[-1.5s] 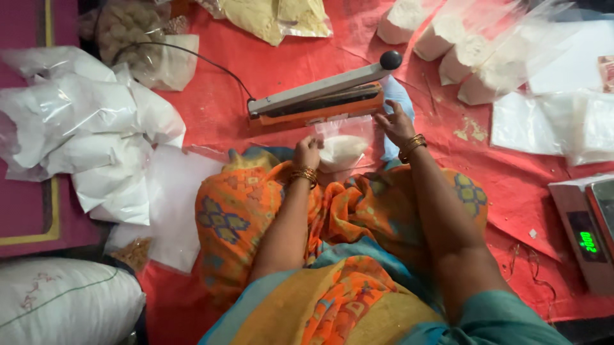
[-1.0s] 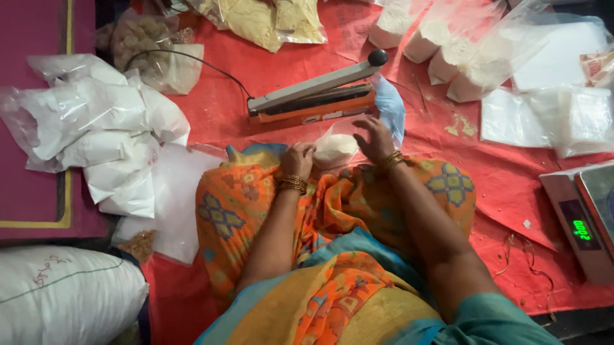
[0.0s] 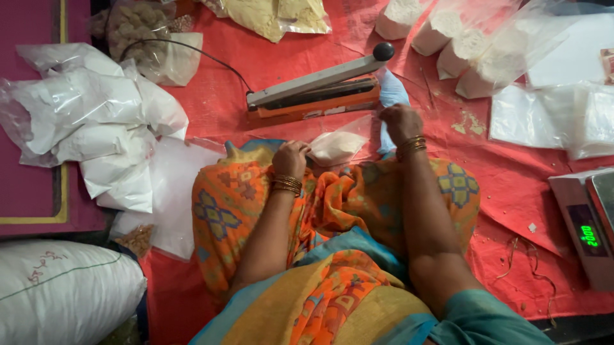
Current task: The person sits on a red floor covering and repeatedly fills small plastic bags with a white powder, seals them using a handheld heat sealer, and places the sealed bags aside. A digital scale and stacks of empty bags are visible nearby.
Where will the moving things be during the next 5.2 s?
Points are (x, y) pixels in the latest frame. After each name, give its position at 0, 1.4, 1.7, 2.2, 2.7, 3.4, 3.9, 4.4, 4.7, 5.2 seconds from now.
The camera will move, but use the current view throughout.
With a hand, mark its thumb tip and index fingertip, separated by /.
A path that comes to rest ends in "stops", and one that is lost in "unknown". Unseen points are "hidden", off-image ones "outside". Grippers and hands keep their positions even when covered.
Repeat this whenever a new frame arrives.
small clear bag of white powder: (338, 146) (329, 144) (333, 126) hidden hidden hidden hidden hidden hidden hidden
small clear bag of white powder: (398, 19) (398, 19) (398, 19) (398, 19) (398, 19) (395, 22) (420, 27) (399, 113) (330, 119) (338, 110)
left hand: (309, 147)/(306, 148) (284, 100)/(285, 101) (275, 95)/(279, 95) (277, 100)/(282, 102) (275, 103)/(279, 104) (282, 107)/(285, 108) (280, 104)/(283, 107) (282, 108)/(284, 112) stops
right hand: (381, 114)/(381, 115) (352, 135)/(346, 136) (360, 84)/(358, 80) (355, 4)/outside (428, 126)/(427, 121) (403, 6)/(408, 5) (460, 5)/(450, 11) (427, 94)/(421, 99) (376, 109)/(372, 110) (401, 100)/(407, 78)

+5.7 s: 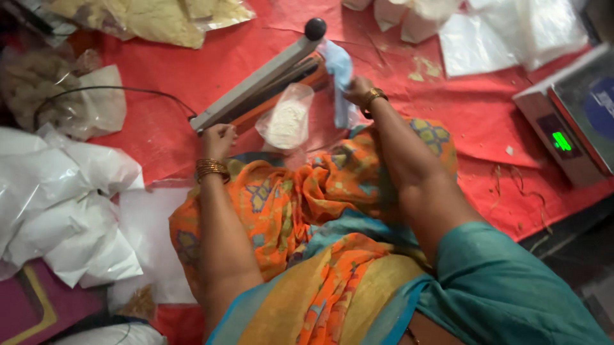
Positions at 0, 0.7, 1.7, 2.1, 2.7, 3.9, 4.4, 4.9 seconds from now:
small clear bag of white powder: (289, 120) (289, 120) (268, 135) (261, 137) (277, 125) (299, 120) (290, 124) (287, 125)
light blue cloth: (341, 84) (298, 163) (299, 116) (286, 108) (307, 117) (346, 96) (330, 112) (330, 101)
left hand: (232, 126)/(234, 128) (272, 148)/(289, 140) (261, 127)/(257, 117) (255, 126)/(250, 124) (257, 123)/(251, 122) (287, 101)/(281, 102) (287, 151)/(284, 148) (271, 133)/(268, 132)
right hand: (344, 93)/(350, 93) (287, 165)/(284, 166) (273, 135)/(269, 114) (257, 131)/(263, 129) (306, 124)/(307, 126) (313, 144)/(309, 140) (292, 151)/(298, 147) (315, 143)/(310, 139)

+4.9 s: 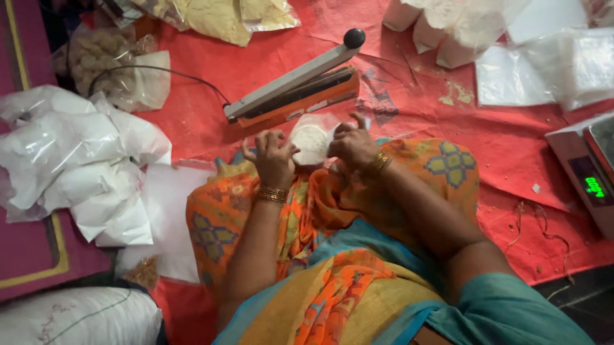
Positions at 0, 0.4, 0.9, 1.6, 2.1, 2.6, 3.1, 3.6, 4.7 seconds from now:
light blue cloth: (357, 125) (349, 125) (343, 136) (350, 125) (342, 136) (341, 152) (347, 137) (358, 127) (366, 119)
left hand: (294, 146)/(291, 145) (292, 125)/(294, 127) (305, 160)/(304, 165) (295, 128)/(294, 133) (302, 162)/(301, 167) (295, 143)/(293, 148) (309, 158)/(310, 157) (303, 144)/(298, 152) (300, 147)/(293, 133)
right hand: (336, 163)/(332, 157) (330, 164)/(329, 164) (317, 168)/(318, 166) (329, 161)/(326, 158) (314, 168)/(315, 166) (336, 157)/(333, 150) (319, 169)/(318, 165) (333, 164)/(329, 160) (334, 140)/(331, 122)

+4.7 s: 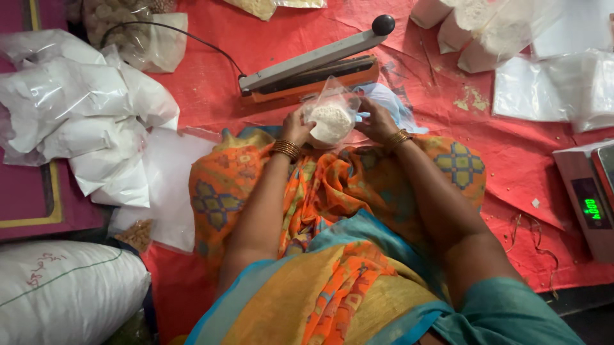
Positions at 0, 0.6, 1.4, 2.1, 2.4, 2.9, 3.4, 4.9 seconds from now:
light blue cloth: (390, 105) (374, 112) stops
orange and grey heat sealer: (311, 72) (311, 72) (311, 72) (305, 75) (309, 77) (309, 76) (308, 77) (298, 65)
left hand: (314, 124)/(310, 109) (296, 113)/(301, 108) (298, 105)/(304, 110) (296, 104)/(302, 108) (296, 104)/(304, 108) (297, 100)/(303, 109) (297, 102)/(303, 109) (297, 97)/(301, 106)
right hand: (353, 122)/(353, 103) (358, 98)/(357, 100) (358, 84)/(362, 82) (371, 41)/(368, 37) (374, 46)/(372, 40) (371, 47)/(370, 46) (370, 48)/(371, 48) (364, 83)/(360, 81)

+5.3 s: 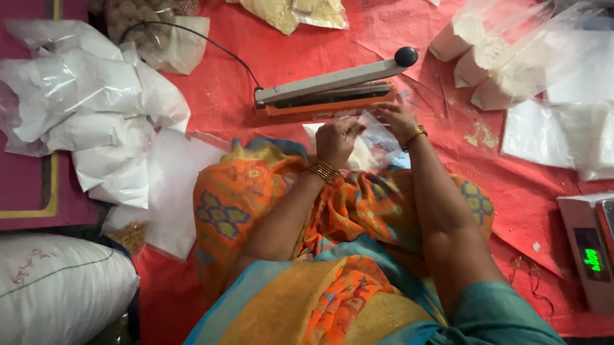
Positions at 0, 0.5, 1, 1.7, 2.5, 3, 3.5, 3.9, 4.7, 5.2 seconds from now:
small clear bag of white powder: (357, 149) (316, 126) hidden hidden hidden hidden hidden hidden hidden hidden
small clear bag of white powder: (500, 89) (500, 89) (500, 89) (524, 92) (509, 94) (381, 110) (330, 118) (325, 116) stops
light blue cloth: (391, 146) (391, 146) (391, 146) (391, 146) (391, 146) (391, 146) (391, 146) (382, 132) (370, 149) (343, 87)
left hand: (359, 125)/(360, 126) (277, 77)/(279, 77) (286, 80)/(291, 77) (323, 116)/(322, 115) (321, 121)/(322, 119) (322, 130)/(323, 124) (307, 120)/(302, 110) (284, 100)/(287, 94) (362, 150)/(361, 145) (311, 109)/(314, 102)
right hand: (380, 110)/(375, 108) (335, 125)/(314, 122) outside (497, 87)/(518, 80) (547, 79)/(537, 79) (431, 85)/(422, 86) (376, 87)/(373, 82) (391, 142)/(407, 110) (386, 128)/(381, 123) (336, 104)/(346, 89)

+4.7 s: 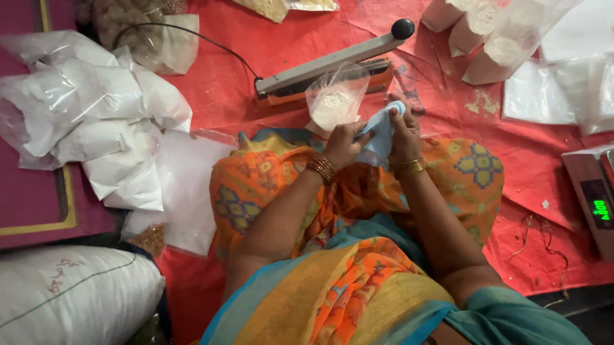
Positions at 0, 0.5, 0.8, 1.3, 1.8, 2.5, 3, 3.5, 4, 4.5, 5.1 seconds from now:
small clear bag of white powder: (335, 103) (331, 109) (327, 114) (326, 105) (330, 109) (340, 120) (365, 106) (359, 103) (359, 109) (353, 98) (357, 111)
light blue cloth: (381, 132) (349, 73) (374, 86) (375, 93) (378, 94) (372, 83) (393, 134) (396, 122) (403, 107) (376, 105) (395, 86)
left hand: (372, 134)/(370, 129) (315, 99)/(318, 92) (311, 88)/(309, 88) (306, 89)/(306, 94) (308, 112)/(324, 95) (331, 105)/(330, 103) (351, 91)/(351, 92) (335, 106)/(333, 107) (336, 91)/(333, 92) (338, 119)/(338, 119) (336, 100)/(329, 105)
right hand: (395, 109)/(389, 105) (341, 91)/(349, 74) (311, 100)/(322, 94) (328, 114)/(329, 114) (342, 115)/(340, 119) (368, 110)/(368, 115) (340, 129)/(344, 129) (346, 120)/(347, 123) (372, 131)/(369, 132) (350, 116)/(351, 119) (389, 115)/(386, 118)

